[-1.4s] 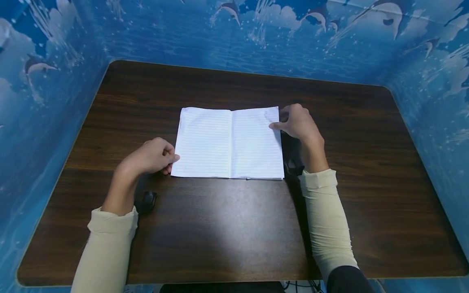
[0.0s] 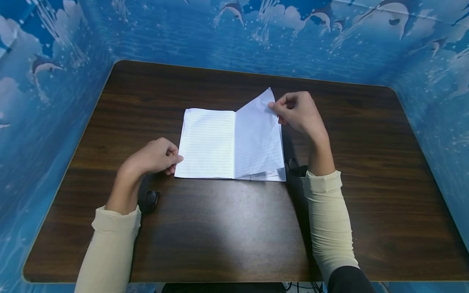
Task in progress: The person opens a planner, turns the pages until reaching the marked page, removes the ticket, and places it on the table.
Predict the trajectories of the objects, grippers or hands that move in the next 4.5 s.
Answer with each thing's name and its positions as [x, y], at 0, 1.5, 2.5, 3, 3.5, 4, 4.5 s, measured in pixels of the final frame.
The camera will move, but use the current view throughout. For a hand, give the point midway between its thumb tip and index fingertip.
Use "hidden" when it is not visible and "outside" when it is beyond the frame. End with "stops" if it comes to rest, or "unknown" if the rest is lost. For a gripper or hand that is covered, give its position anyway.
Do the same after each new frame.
right hand: [267, 109] [207, 102] [184, 132] [182, 138] [204, 127] [248, 122] [264, 136]

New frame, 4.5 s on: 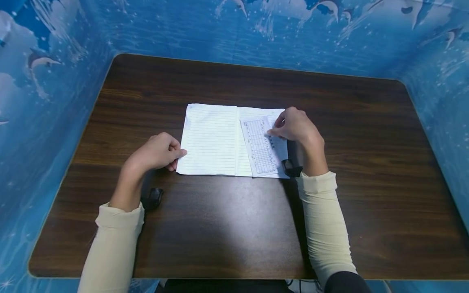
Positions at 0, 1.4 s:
printed paper ticket: [259, 146] [259, 136]

